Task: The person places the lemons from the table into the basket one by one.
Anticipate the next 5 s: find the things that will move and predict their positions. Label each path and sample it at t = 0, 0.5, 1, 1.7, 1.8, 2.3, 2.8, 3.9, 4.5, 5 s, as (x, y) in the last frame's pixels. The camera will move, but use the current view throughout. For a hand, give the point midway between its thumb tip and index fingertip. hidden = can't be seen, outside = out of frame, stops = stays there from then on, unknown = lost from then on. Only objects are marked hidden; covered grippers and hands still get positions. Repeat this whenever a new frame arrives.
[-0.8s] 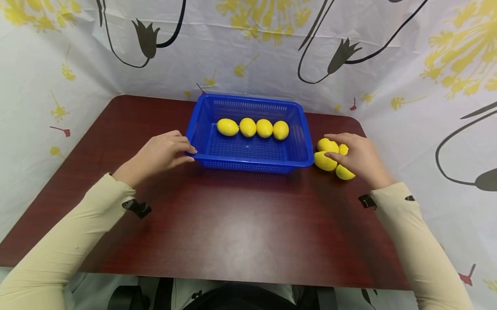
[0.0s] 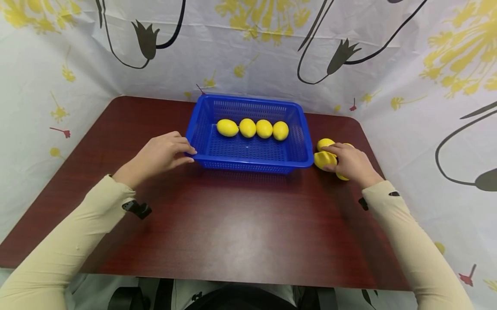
yellow lemon: (325, 160) (324, 160) (322, 161) (320, 161) (320, 161) (323, 158) (324, 150) (321, 128) (300, 123) (281, 120)
right hand: (328, 158) (327, 161) (324, 161) (323, 162) (323, 162) (324, 160) (328, 152) (323, 131) (302, 125) (284, 123)

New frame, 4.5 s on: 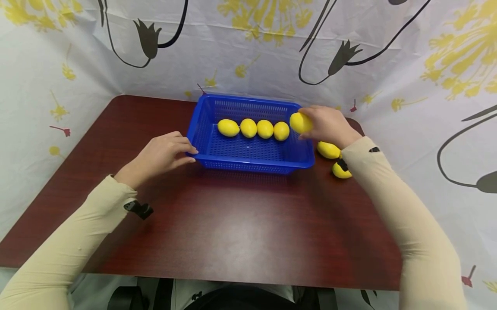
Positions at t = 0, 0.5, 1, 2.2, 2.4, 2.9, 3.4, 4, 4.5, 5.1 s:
yellow lemon: (301, 123) (283, 120) (261, 115) (223, 122) (220, 124) (219, 128) (216, 131) (217, 135) stops
right hand: (303, 125) (285, 123) (263, 119) (224, 124) (223, 127) (221, 131) (219, 134) (220, 138) stops

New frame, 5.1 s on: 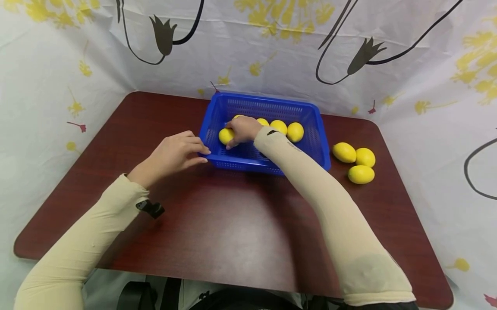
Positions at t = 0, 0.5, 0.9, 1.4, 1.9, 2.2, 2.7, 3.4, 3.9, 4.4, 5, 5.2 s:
right hand: (230, 138) (230, 137) (230, 137) (229, 134) (232, 116) (235, 107) (249, 104) (289, 106) (313, 115) (327, 120) (335, 116) (338, 116)

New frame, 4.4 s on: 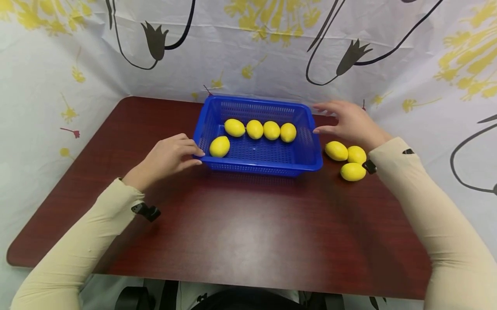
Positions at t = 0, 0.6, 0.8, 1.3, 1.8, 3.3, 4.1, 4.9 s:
yellow lemon: (336, 151) (336, 151) (336, 151) (336, 151) (336, 151) (335, 150) (336, 147) (341, 135)
right hand: (317, 119) (324, 115) (327, 115) (334, 122) (335, 137) (337, 150) (338, 149) (340, 137)

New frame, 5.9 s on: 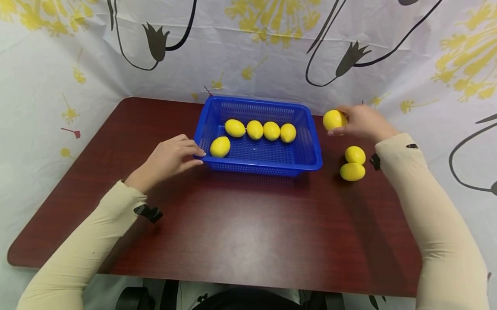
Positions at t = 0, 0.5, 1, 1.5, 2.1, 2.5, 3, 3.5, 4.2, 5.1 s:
yellow lemon: (335, 121) (325, 121) (314, 122) (304, 120) (286, 119) (278, 118) (269, 119) (261, 120) (252, 123) (243, 129)
right hand: (334, 125) (323, 125) (314, 125) (305, 123) (288, 121) (279, 121) (270, 122) (262, 122) (253, 125) (245, 131)

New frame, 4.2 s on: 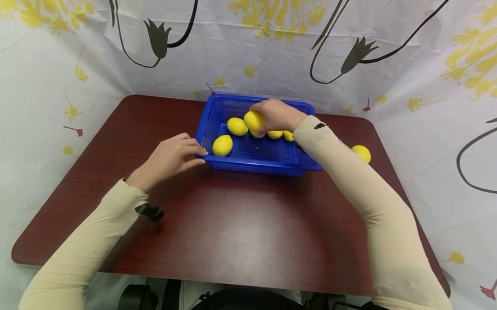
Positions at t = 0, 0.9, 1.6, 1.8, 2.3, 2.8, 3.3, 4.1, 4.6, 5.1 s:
yellow lemon: (255, 121) (246, 128) (241, 135) (241, 137) (240, 139) (240, 140) stops
right hand: (256, 124) (248, 130) (244, 136) (244, 138) (244, 140) (243, 142) (243, 143) (243, 143) (242, 142) (243, 138)

